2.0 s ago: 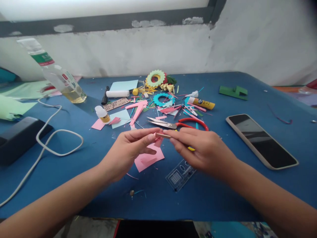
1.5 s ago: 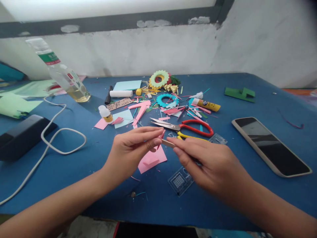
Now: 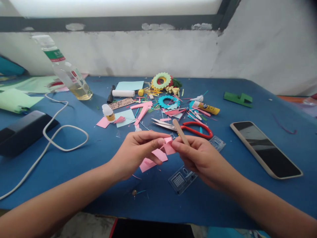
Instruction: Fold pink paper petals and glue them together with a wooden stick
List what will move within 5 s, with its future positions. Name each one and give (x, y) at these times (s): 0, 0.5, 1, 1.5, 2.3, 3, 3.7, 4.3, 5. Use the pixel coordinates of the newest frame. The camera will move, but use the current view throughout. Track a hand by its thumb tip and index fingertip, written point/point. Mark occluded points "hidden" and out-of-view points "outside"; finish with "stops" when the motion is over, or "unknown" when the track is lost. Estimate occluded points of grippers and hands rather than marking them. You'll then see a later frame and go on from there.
folded pink paper petal: (169, 145) (169, 142) (153, 125) (132, 116) (130, 123) (131, 124) (140, 132) (145, 139) (149, 142)
folded pink paper petal: (151, 163) (151, 163) (151, 163) (151, 163) (148, 157) (147, 155) (163, 135) (153, 138) (157, 141)
wooden craft stick: (181, 133) (183, 134) (176, 125) (150, 141) (137, 145) stops
left hand: (168, 140)/(170, 138) (164, 132)/(167, 136) (154, 127)/(150, 132) (135, 118)/(129, 122) (134, 125)/(130, 126) (134, 126)/(131, 126) (145, 139)/(140, 138) (149, 145)/(152, 135) (147, 140)/(153, 137)
right hand: (169, 142)/(174, 153) (171, 143)/(177, 155) (181, 126)/(175, 136) (158, 142)/(156, 143) (149, 158)/(145, 157) (145, 157)/(138, 153) (159, 138)/(161, 133) (150, 142)/(153, 140) (153, 139)/(153, 139)

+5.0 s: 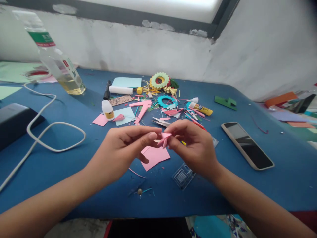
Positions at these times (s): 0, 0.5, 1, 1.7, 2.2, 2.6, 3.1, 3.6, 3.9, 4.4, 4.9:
folded pink paper petal: (162, 140) (163, 146) (163, 144) (162, 139) (164, 138) (159, 131) (154, 125) (162, 134) (164, 136) (162, 130) (129, 130)
folded pink paper petal: (166, 139) (167, 145) (167, 144) (165, 140) (165, 140) (157, 131) (153, 126) (158, 134) (159, 137) (158, 131) (131, 130)
wooden craft stick: (146, 143) (146, 143) (146, 143) (146, 143) (146, 143) (163, 141) (168, 125) (174, 136) (174, 139) (171, 132) (167, 126)
left hand: (162, 138)/(167, 134) (166, 144)/(167, 143) (163, 145)/(164, 143) (156, 139)/(166, 134) (155, 139)/(169, 138) (153, 129)/(157, 123) (148, 124)/(150, 117) (148, 134)/(162, 128) (148, 136)/(169, 134) (155, 130)/(158, 123) (132, 124)/(134, 125)
right hand: (164, 137)/(165, 137) (166, 145)/(171, 149) (162, 142)/(172, 138) (172, 144)/(160, 142) (173, 141)/(162, 145) (166, 142)/(166, 140) (172, 133)/(173, 134) (182, 140)/(184, 142) (180, 143)/(190, 153) (178, 137)/(181, 140) (176, 130)/(178, 130)

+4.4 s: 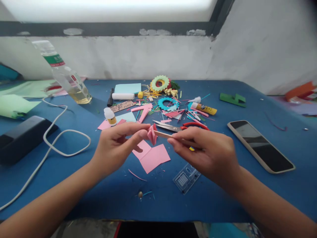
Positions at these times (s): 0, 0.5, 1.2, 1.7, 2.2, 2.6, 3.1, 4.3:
folded pink paper petal: (151, 134) (127, 135) (129, 136) hidden hidden hidden hidden hidden
folded pink paper petal: (154, 134) (131, 134) hidden hidden hidden hidden hidden hidden
wooden craft stick: (165, 135) (162, 129) (157, 133) (159, 134) (159, 137) (161, 135) (159, 138) (158, 140)
small white glue cap: hidden (139, 133) (146, 133) (147, 132) (148, 136) (147, 134) (148, 136) (144, 136)
left hand: (148, 134)/(152, 127) (130, 129)/(134, 129) (149, 136)/(151, 128) (149, 136)/(154, 128) (149, 131)/(152, 144) (149, 130)/(155, 139) (148, 132)/(155, 139) (147, 131)/(153, 143)
right hand: (172, 140)/(175, 143) (172, 133)/(173, 133) (168, 139)/(161, 131) (170, 144)/(162, 134) (173, 143)/(163, 136) (172, 141)/(163, 136) (173, 148)/(163, 139) (173, 146)/(163, 142)

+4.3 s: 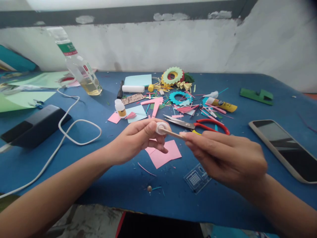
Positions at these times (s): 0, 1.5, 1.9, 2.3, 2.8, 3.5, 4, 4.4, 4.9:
wooden craft stick: (173, 134) (169, 146) (179, 131) (175, 131) (177, 133) (178, 133) (193, 122) (189, 167) (191, 185)
small white glue cap: (161, 128) (158, 137) (159, 127) (161, 126) (162, 129) (161, 131) (162, 125) (172, 140) (177, 146)
left hand: (163, 123)/(169, 137) (166, 125)/(171, 143) (160, 122)/(173, 125) (169, 133)/(173, 122) (167, 132)/(175, 134) (166, 132)/(173, 135) (165, 128)/(177, 123) (173, 147)/(187, 135) (177, 152)/(188, 141)
right hand: (191, 142)/(180, 137) (189, 153)/(174, 147) (195, 139)/(185, 135) (189, 142)/(180, 130) (196, 144)/(181, 136) (192, 142)/(180, 137) (202, 132)/(194, 135) (180, 155)/(177, 144) (189, 153)/(180, 152)

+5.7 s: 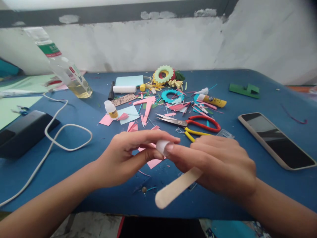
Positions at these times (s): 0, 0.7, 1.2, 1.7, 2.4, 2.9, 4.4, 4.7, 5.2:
wooden craft stick: (179, 187) (174, 130) (169, 134) (164, 136) (160, 147) (165, 137) (171, 125) (167, 127) (171, 133)
small white glue cap: (164, 147) (153, 128) (154, 132) (152, 136) (145, 148) (141, 141) (153, 133) (156, 141) (158, 144)
left hand: (163, 152)/(179, 144) (154, 135)/(164, 119) (158, 132)/(163, 134) (156, 125)/(153, 149) (156, 143)/(131, 151) (152, 136)/(128, 148) (160, 138)/(157, 130) (162, 145)/(157, 139) (164, 150)/(162, 142)
right hand: (175, 152)/(165, 149) (186, 134)/(179, 137) (176, 139)/(176, 142) (170, 143)/(171, 144) (169, 154)/(167, 150) (174, 136)/(172, 153) (176, 126)/(176, 131) (172, 126)/(170, 123) (181, 104)/(180, 99)

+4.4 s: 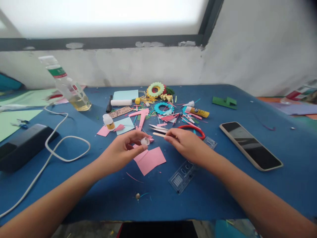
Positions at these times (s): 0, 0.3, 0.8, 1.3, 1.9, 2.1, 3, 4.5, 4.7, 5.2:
wooden craft stick: (161, 136) (158, 137) (162, 142) stops
small white glue cap: (145, 142) (147, 149) (150, 152) (143, 144) (135, 137) (139, 140) (146, 153) (147, 154) (146, 154) (153, 158)
blue and silver drawing compass: hidden hidden (176, 113) (184, 100) (208, 84) (197, 115) (188, 140) (185, 145) (184, 145) (190, 150)
left hand: (151, 146)/(149, 140) (153, 153)/(149, 148) (155, 157)/(153, 150) (149, 148)/(146, 142) (138, 143)/(137, 132) (144, 148)/(140, 134) (152, 163)/(157, 145) (150, 162)/(157, 148) (151, 161)/(156, 148) (154, 160)/(163, 154)
right hand: (166, 136)/(166, 141) (163, 136)/(161, 133) (172, 115)/(171, 112) (179, 100)/(178, 98) (216, 74)/(198, 92) (198, 112)/(175, 128) (183, 141)/(172, 159) (191, 139)/(186, 170) (188, 139)/(183, 168) (178, 148)/(174, 170)

